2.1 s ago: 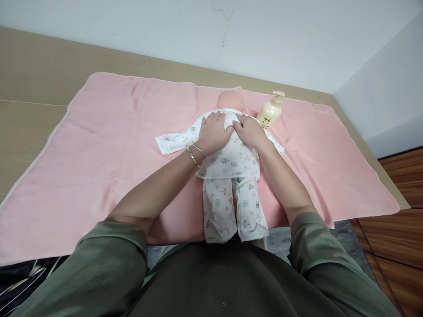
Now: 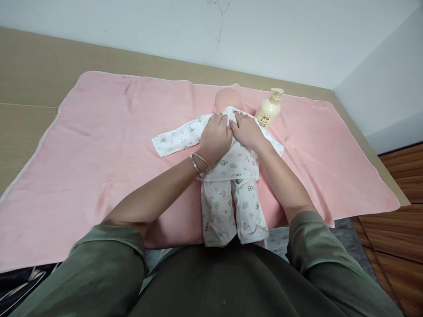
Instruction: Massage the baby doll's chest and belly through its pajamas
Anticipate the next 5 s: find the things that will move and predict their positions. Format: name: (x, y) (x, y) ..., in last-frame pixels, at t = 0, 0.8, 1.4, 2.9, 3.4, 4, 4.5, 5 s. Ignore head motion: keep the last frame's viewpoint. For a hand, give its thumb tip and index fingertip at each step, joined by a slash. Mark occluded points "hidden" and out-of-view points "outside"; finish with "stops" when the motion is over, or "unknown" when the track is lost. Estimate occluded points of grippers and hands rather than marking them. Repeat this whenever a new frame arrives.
left hand: (227, 127)/(229, 116) (226, 126)/(224, 116) (223, 124)/(220, 114) (226, 126)/(220, 112) (223, 123)/(222, 114) (224, 124)/(223, 115) stops
right hand: (231, 119)/(232, 115) (233, 127)/(233, 125) (233, 126)/(234, 123) (234, 125)/(234, 131) (232, 126)/(231, 127) (231, 122)/(235, 116) (230, 121)/(236, 112) (230, 124)/(235, 115)

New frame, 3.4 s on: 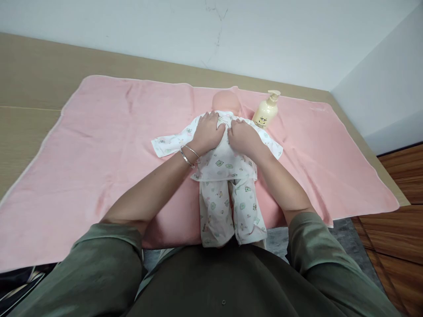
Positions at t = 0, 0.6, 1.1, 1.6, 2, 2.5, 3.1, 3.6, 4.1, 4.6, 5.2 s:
left hand: (222, 125)/(220, 116) (222, 125)/(221, 117) (224, 126)/(224, 120) (222, 126)/(224, 117) (228, 133)/(229, 122) (226, 132)/(226, 121) (222, 127)/(222, 116) (219, 127)/(220, 117) (219, 127)/(221, 117) (219, 106)/(226, 103) (254, 82)/(259, 90)
right hand: (230, 127)/(230, 129) (229, 123)/(233, 118) (228, 123)/(235, 113) (228, 126)/(233, 117) (232, 123)/(231, 123) (233, 120)/(233, 122) (228, 122)/(231, 118) (230, 124)/(222, 113) (231, 123)/(223, 107) unknown

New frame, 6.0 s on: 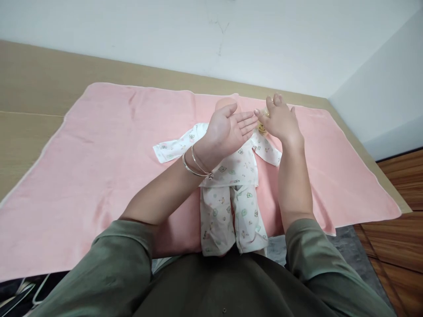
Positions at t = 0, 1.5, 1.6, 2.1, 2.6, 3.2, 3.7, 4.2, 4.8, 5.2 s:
right hand: (255, 108)/(264, 97) (235, 177)/(241, 110) (241, 171)/(252, 108) (202, 201)/(225, 127) unknown

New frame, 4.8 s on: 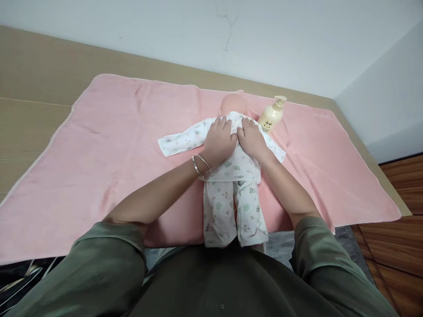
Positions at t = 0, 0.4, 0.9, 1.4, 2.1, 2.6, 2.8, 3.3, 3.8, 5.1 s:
right hand: (239, 128)/(241, 119) (238, 128)/(241, 120) (236, 128)/(238, 121) (235, 131)/(237, 126) (236, 131)/(236, 122) (235, 133)/(236, 125) (236, 127)/(239, 117) (237, 132)/(235, 127) (236, 131)/(236, 125) (233, 129)/(229, 118)

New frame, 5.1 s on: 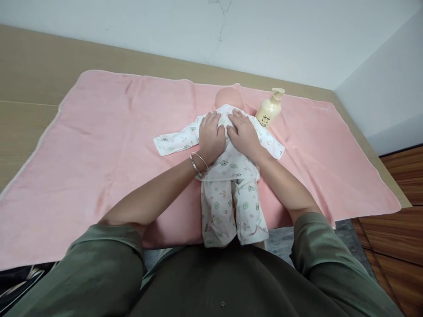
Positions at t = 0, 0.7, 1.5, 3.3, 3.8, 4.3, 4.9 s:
left hand: (221, 126)/(222, 114) (221, 125)/(224, 114) (253, 84)/(264, 90) unknown
right hand: (230, 125)/(225, 113) (228, 125)/(224, 117) (270, 84)/(265, 89) unknown

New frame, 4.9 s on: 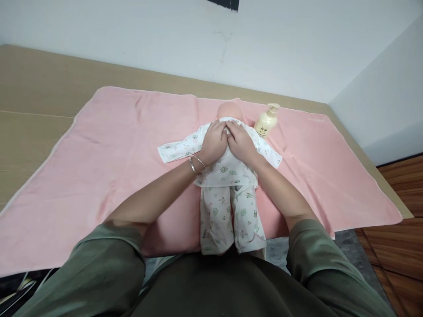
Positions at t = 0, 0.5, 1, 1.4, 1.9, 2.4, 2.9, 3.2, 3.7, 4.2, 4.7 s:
left hand: (224, 132)/(231, 127) (224, 135)/(225, 125) (225, 134)/(224, 125) (226, 137)/(226, 128) (229, 140)/(227, 132) stops
right hand: (228, 133)/(222, 123) (229, 138)/(226, 127) (231, 141)/(231, 136) (232, 136)/(235, 130) (232, 134)/(235, 124) (233, 133)/(233, 128) (233, 133)/(234, 127) (233, 134)/(234, 130) (235, 131)/(237, 128) (234, 134)/(232, 132) (236, 136)/(233, 138)

